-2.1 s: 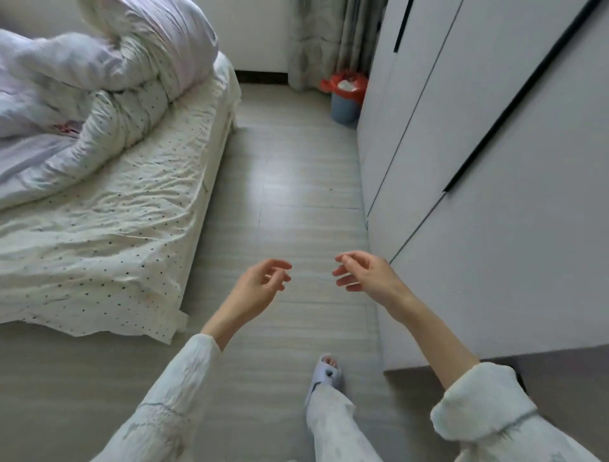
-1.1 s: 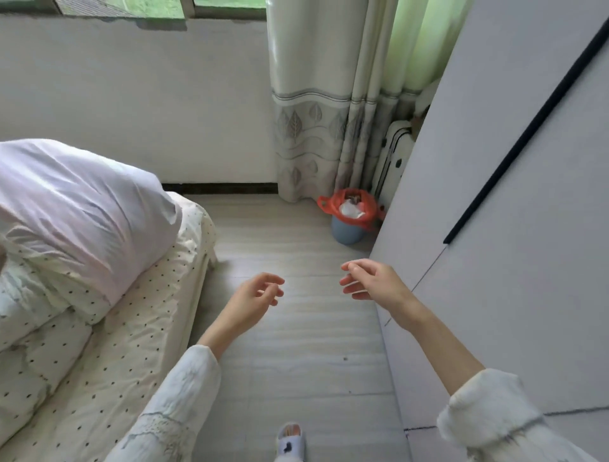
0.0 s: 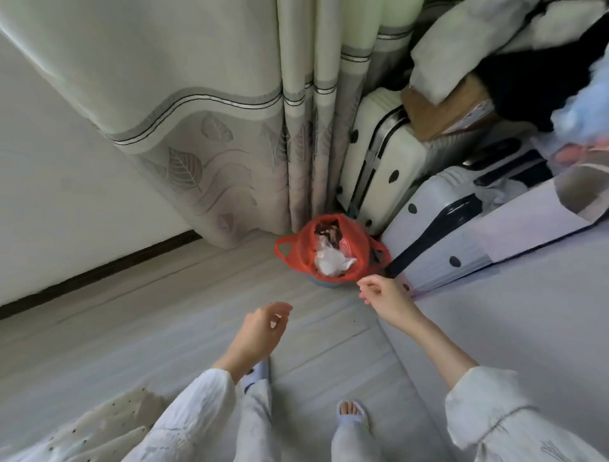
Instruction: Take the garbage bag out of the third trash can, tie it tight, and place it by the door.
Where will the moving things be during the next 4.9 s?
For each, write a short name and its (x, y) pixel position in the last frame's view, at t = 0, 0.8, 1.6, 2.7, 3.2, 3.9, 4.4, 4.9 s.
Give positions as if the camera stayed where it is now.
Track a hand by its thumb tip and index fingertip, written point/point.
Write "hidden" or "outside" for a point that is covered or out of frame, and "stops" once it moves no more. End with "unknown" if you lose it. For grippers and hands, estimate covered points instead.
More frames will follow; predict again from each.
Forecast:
left hand: (281, 318)/(291, 309) (320, 283)/(321, 278) (325, 284)/(323, 277) (302, 269)/(305, 262) (298, 261)/(302, 257) (293, 239)/(297, 233) (308, 215)/(315, 215) (304, 222)/(309, 217)
right hand: (361, 286)/(355, 287) (338, 288)/(339, 280) (333, 279)/(333, 279) (354, 273)/(359, 275) (350, 270)/(352, 261) (353, 225)/(348, 232) (353, 216)/(351, 215) (335, 240)/(364, 219)

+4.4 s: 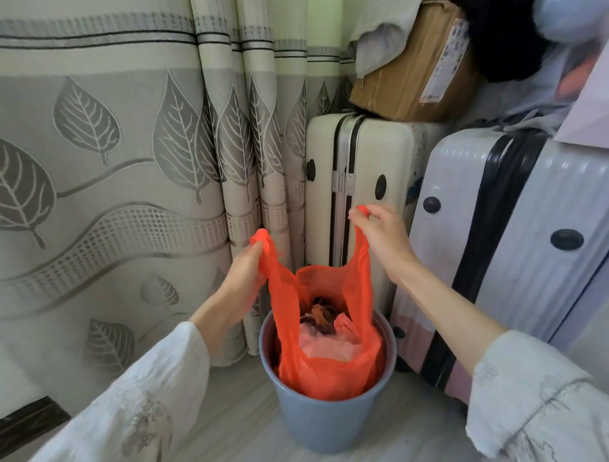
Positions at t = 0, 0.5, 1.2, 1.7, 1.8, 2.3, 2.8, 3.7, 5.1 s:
red plastic garbage bag: (324, 335) (327, 338) (331, 336) (318, 257) (298, 247) (142, 443) outside outside outside
left hand: (266, 242)/(280, 245) (261, 259)/(269, 253) (279, 261)/(286, 268) (223, 138)/(231, 147) (179, 116)/(191, 123) outside outside outside outside
right hand: (349, 209)/(345, 217) (329, 279)/(364, 238) (373, 249)/(363, 255) (362, 109)/(353, 137) (340, 95)/(332, 115) (165, 246)/(143, 256) (198, 436)/outside outside outside

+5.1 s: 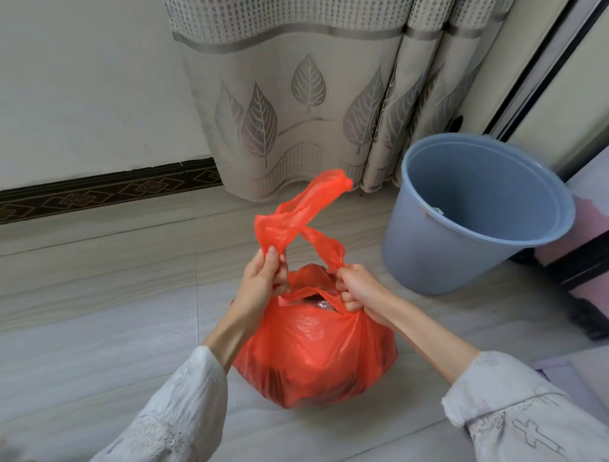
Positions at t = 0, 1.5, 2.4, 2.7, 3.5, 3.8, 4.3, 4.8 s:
red plastic garbage bag: (314, 338) (317, 338) (309, 329) (312, 333) (326, 331) (321, 329) (318, 324) (316, 324)
left hand: (275, 244)/(283, 261) (302, 280)/(299, 282) (253, 228)/(231, 211) (308, 284)/(297, 269) (271, 295)/(250, 318) (300, 274)/(289, 287) (270, 253)/(239, 237) (206, 240)/(186, 244)
right hand: (337, 275)/(333, 275) (335, 254)/(332, 261) (357, 231)/(368, 245) (373, 243)/(376, 248) (375, 286)/(393, 307) (363, 270)/(357, 291) (362, 242)/(336, 245) (336, 276)/(346, 261)

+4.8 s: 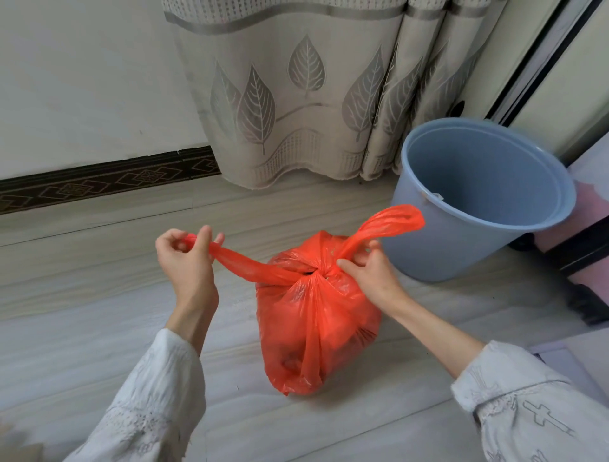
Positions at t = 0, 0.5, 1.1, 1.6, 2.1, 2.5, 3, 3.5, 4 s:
red plastic garbage bag: (315, 310) (317, 311) (314, 315) (328, 335) (332, 330) (318, 332) (312, 332) (328, 332) (331, 336)
left hand: (205, 227)/(184, 231) (224, 248)/(235, 259) (276, 244)/(288, 259) (285, 249)/(289, 267) (271, 223)/(279, 253) (286, 200)/(299, 221) (308, 302)/(305, 269) (331, 312)/(303, 324) (319, 297)/(321, 307)
right hand: (335, 262)/(345, 248) (348, 258)/(346, 269) (346, 244)/(336, 263) (379, 250)/(377, 258) (338, 245)/(334, 264) (293, 297)/(294, 298) (321, 258)/(323, 284) (343, 255)/(340, 278) (337, 266)/(337, 291)

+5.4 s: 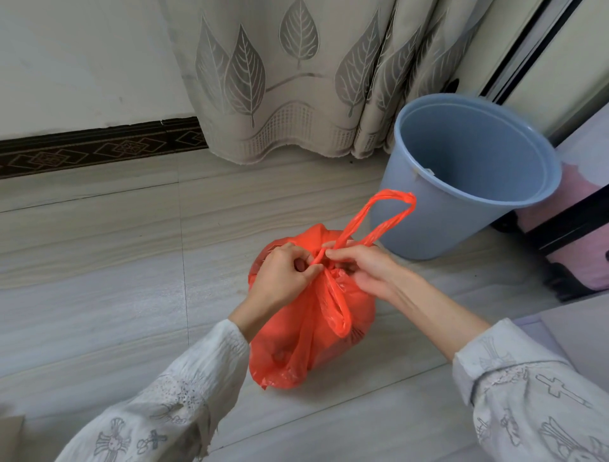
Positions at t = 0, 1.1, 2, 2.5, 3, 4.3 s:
red plastic garbage bag: (309, 308) (331, 302) (282, 226) hidden hidden hidden
left hand: (321, 265)/(315, 270) (328, 274)/(317, 282) (283, 225)/(259, 249) unknown
right hand: (324, 257)/(322, 249) (356, 240)/(363, 238) (369, 157)/(356, 168) unknown

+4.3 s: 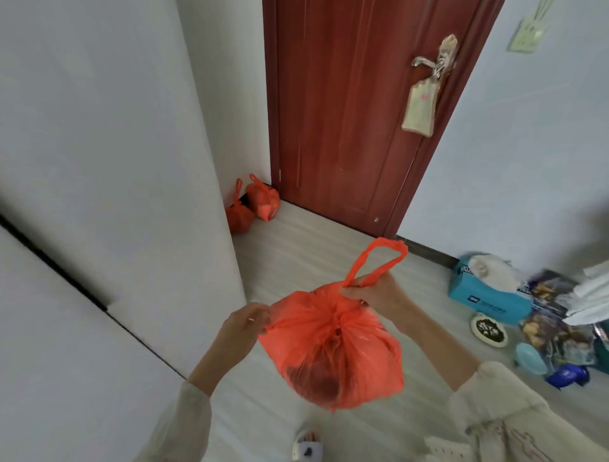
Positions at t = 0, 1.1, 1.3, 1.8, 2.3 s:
red plastic garbage bag: (332, 346) (279, 167) (252, 169) (219, 201) (214, 216)
left hand: (262, 314)/(274, 318) (249, 174)/(256, 165) (230, 172)/(234, 169) (213, 206)/(213, 200) (220, 222)/(221, 219)
right hand: (343, 292)/(341, 290) (271, 156)/(271, 156) (252, 166)/(254, 163) (223, 200)/(223, 197) (220, 212)/(219, 210)

